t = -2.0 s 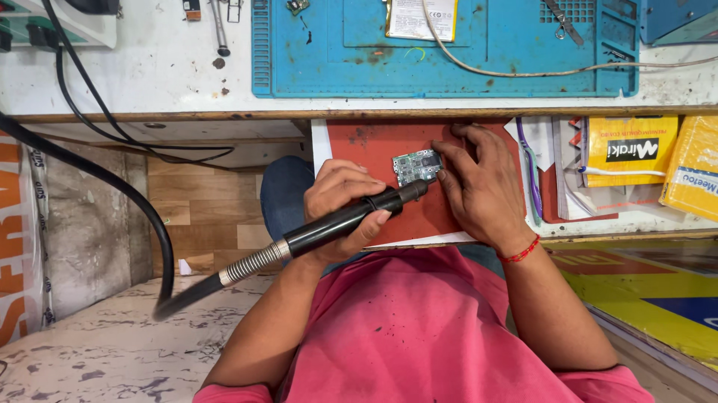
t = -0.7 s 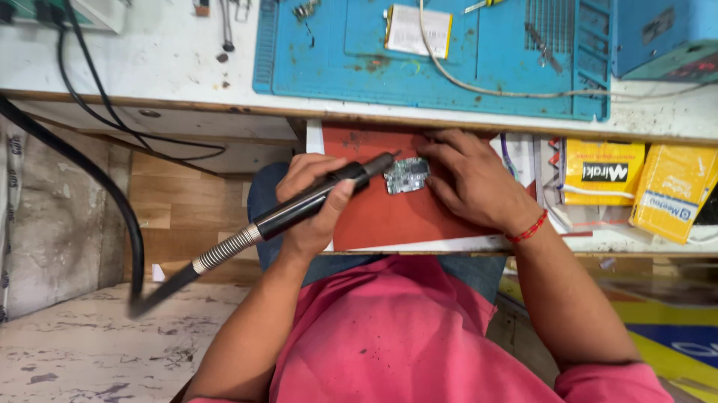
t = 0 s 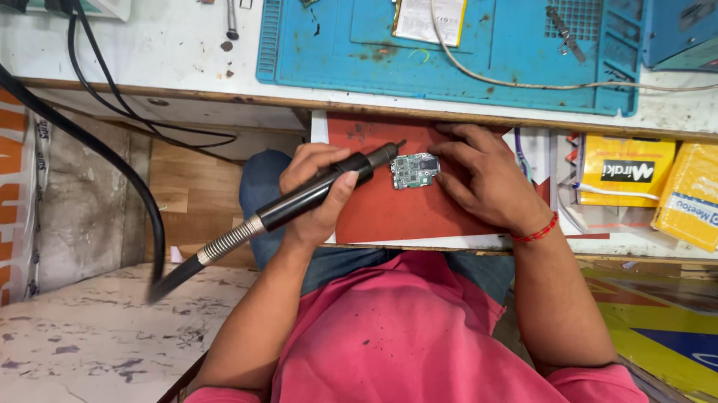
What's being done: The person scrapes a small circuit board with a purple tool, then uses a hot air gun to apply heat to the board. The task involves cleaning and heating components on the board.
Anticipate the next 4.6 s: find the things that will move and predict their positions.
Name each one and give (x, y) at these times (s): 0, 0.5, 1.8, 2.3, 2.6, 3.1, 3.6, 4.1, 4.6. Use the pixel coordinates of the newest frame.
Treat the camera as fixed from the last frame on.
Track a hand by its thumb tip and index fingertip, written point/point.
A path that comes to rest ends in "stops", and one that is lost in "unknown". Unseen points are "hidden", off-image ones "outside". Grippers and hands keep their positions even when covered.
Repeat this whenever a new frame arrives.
black hot air gun with hose: (312, 195) (313, 198) (320, 201) (333, 202) (326, 203) (333, 213) (327, 205) (331, 204) (330, 210)
left hand: (360, 180)/(353, 159) (367, 190)/(359, 167) (368, 183)/(361, 162) (387, 195)/(375, 165) (380, 197)/(373, 172) (380, 205)/(376, 178) (377, 192)/(369, 166) (380, 200)/(374, 174) (383, 202)/(377, 176)

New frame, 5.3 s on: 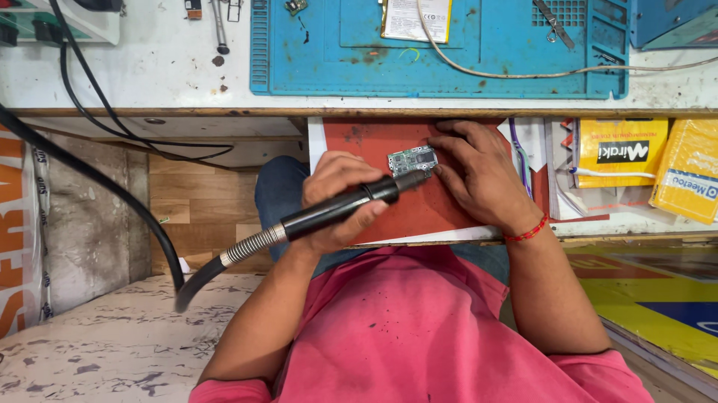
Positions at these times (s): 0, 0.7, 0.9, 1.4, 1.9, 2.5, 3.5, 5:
black hot air gun with hose: (333, 209) (334, 206) (332, 204) (328, 212) (340, 215) (325, 196) (329, 203) (329, 203)

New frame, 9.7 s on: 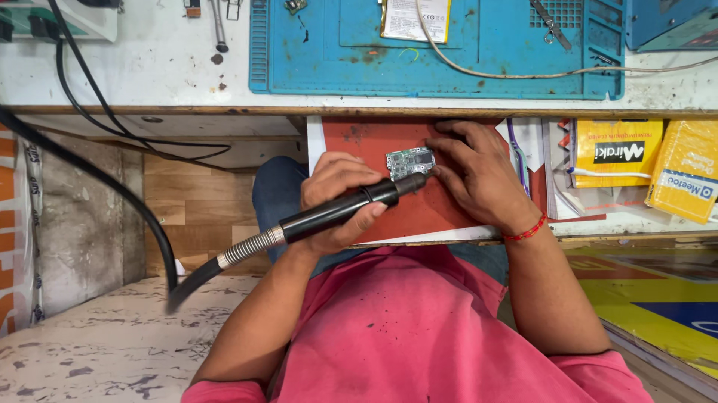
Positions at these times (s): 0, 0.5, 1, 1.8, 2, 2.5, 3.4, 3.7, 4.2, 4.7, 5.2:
black hot air gun with hose: (332, 213) (327, 212) (328, 204) (324, 205) (330, 205) (329, 208) (321, 201) (330, 206) (324, 206) (331, 210) (326, 213)

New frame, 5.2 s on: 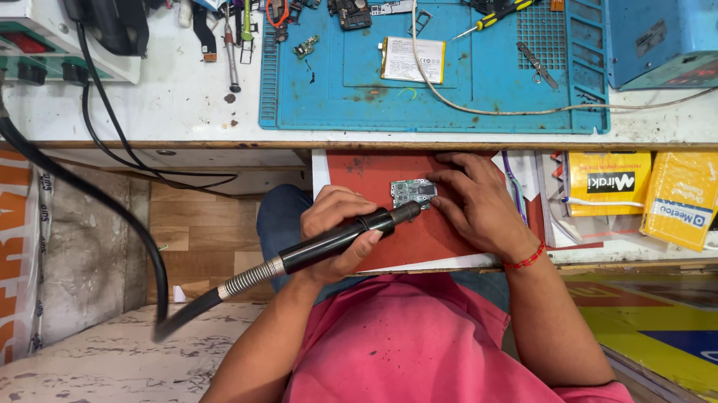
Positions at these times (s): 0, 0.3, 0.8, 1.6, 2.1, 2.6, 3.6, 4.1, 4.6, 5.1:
black hot air gun with hose: (330, 243) (327, 232) (327, 232) (322, 246) (325, 253) (324, 247) (327, 230) (328, 226) (329, 233) (336, 237)

